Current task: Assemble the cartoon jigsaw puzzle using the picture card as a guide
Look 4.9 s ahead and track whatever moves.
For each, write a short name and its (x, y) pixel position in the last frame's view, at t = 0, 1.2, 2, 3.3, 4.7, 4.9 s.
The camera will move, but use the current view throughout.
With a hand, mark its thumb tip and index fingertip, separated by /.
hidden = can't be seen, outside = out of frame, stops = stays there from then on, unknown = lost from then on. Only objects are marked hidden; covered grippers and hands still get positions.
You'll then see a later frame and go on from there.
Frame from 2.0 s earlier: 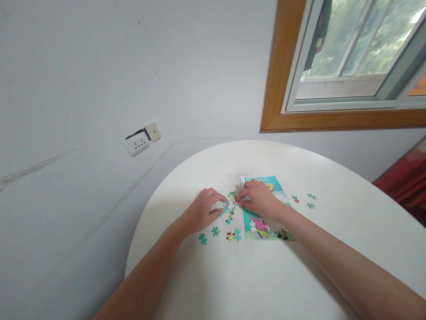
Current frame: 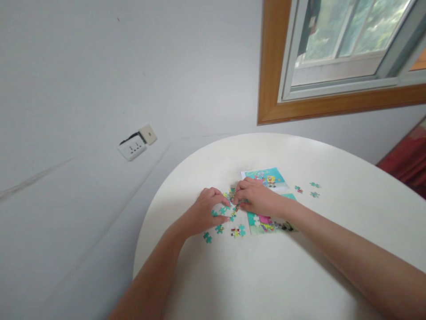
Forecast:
teal multicolored puzzle piece: (235, 209) (234, 210) (261, 184) (283, 215) (280, 220) (280, 220)
left hand: (226, 220)/(230, 208) (229, 213)/(234, 209) (227, 202)/(231, 196) (280, 241)/(292, 232) (269, 222)/(273, 217) (267, 222)/(272, 216)
right hand: (241, 207)/(235, 205) (239, 210)/(237, 207) (267, 190)/(257, 186) (284, 213)/(278, 215) (289, 217)/(282, 224) (291, 220)/(284, 226)

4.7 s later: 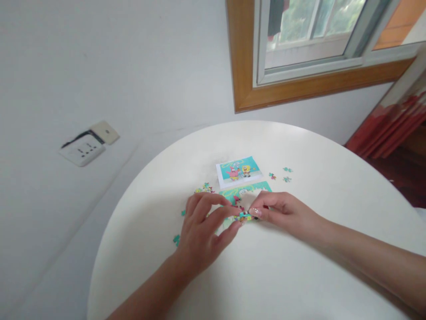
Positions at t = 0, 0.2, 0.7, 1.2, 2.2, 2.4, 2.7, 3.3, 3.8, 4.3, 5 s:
teal multicolored puzzle piece: (245, 215) (245, 216) (238, 212) (204, 207) (206, 211) stops
left hand: (236, 218)/(239, 213) (234, 219)/(238, 213) (221, 214)/(225, 208) (201, 210)/(203, 203) (204, 237)/(202, 233) (198, 212)/(200, 210) (205, 202)/(213, 193) (204, 199)/(211, 196) (199, 198)/(207, 190) (190, 196)/(196, 191) (193, 200)/(199, 192)
right hand: (254, 211)/(249, 218) (256, 214)/(250, 220) (257, 213)/(248, 219) (256, 210)/(250, 219) (255, 211)/(251, 218) (255, 210)/(251, 217) (255, 211)/(250, 218) (256, 207)/(251, 214) (256, 206)/(252, 214) (234, 186)/(227, 190) (213, 189)/(210, 192)

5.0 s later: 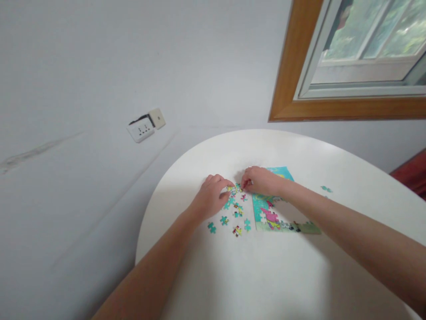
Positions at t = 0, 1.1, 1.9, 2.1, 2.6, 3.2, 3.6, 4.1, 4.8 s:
yellow and green puzzle piece: (241, 186) (241, 185) (245, 183) (276, 186) (287, 202) (289, 206) (285, 206) (279, 202) (282, 204)
left hand: (227, 193)/(234, 187) (229, 194)/(233, 188) (236, 186)/(240, 180) (248, 199)/(258, 194) (263, 219)/(273, 209) (264, 218)/(273, 210) (264, 218)/(272, 209) (264, 218)/(272, 210) (262, 216)/(273, 206)
right hand: (247, 188)/(243, 190) (243, 190)/(240, 190) (257, 185)/(247, 183) (282, 190)/(273, 187) (290, 206)/(281, 202) (298, 211)/(287, 202) (288, 209)/(284, 205) (282, 207)/(281, 202) (289, 211)/(285, 205)

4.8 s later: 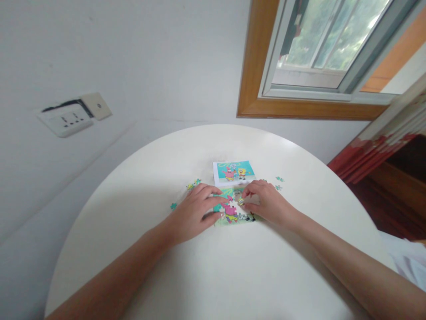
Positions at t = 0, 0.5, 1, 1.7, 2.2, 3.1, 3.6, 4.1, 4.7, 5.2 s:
yellow and green puzzle piece: (241, 199) (250, 186) (264, 172) (264, 176) stops
teal puzzle piece: (280, 179) (280, 179) (280, 179) (280, 179) (281, 178) (278, 177) (275, 179) (273, 181) (269, 183) (269, 183)
left hand: (220, 214)/(230, 203) (215, 208)/(226, 198) (210, 199)/(218, 191) (210, 199)/(217, 191) (210, 199)/(217, 191) (208, 197)/(216, 190) (197, 188)/(206, 181) (180, 183)/(187, 179) (183, 186)/(190, 182) (184, 186)/(191, 182)
right hand: (246, 205)/(243, 200) (257, 188)/(252, 185) (269, 172)/(265, 170) (283, 188)/(280, 187) (285, 187)/(281, 186) (285, 180)/(282, 179) (282, 180)/(277, 180) (266, 182)/(262, 181) (202, 207)/(196, 206) (203, 207)/(196, 210)

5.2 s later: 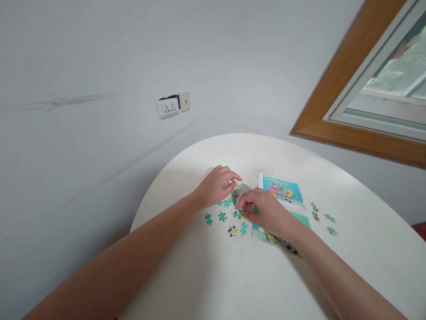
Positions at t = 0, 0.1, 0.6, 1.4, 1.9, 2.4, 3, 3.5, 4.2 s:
pink and teal puzzle piece: hidden hidden hidden hidden hidden hidden (242, 186) (239, 189) (297, 211)
left hand: (235, 183)/(241, 182) (236, 183)/(241, 182) (236, 183)/(242, 182) (235, 183)/(242, 182) (235, 183)/(242, 182) (233, 182)/(241, 180) (228, 174)/(237, 174) (231, 178)/(239, 178) (255, 207)/(263, 208)
right hand: (247, 209)/(240, 210) (247, 209)/(240, 210) (247, 207)/(242, 209) (249, 230)/(243, 227) (237, 234)/(234, 232) (227, 221)/(224, 214) (254, 192)/(247, 192) (242, 196)/(235, 193) (295, 213)/(292, 209)

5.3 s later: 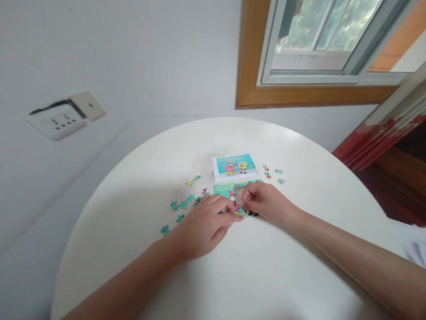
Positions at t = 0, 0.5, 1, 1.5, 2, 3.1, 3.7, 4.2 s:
left hand: (229, 222)/(244, 223) (230, 223)/(244, 222) (229, 221)/(244, 221) (225, 213)/(239, 212) (159, 167)/(169, 164) (168, 176)/(176, 170) (171, 177)/(178, 171) (175, 178)/(183, 175)
right hand: (247, 204)/(245, 207) (244, 201)/(242, 205) (249, 203)/(244, 206) (250, 193)/(246, 197) (248, 205)/(243, 208) (200, 180)/(194, 179) (196, 185)/(192, 184) (199, 189)/(195, 189)

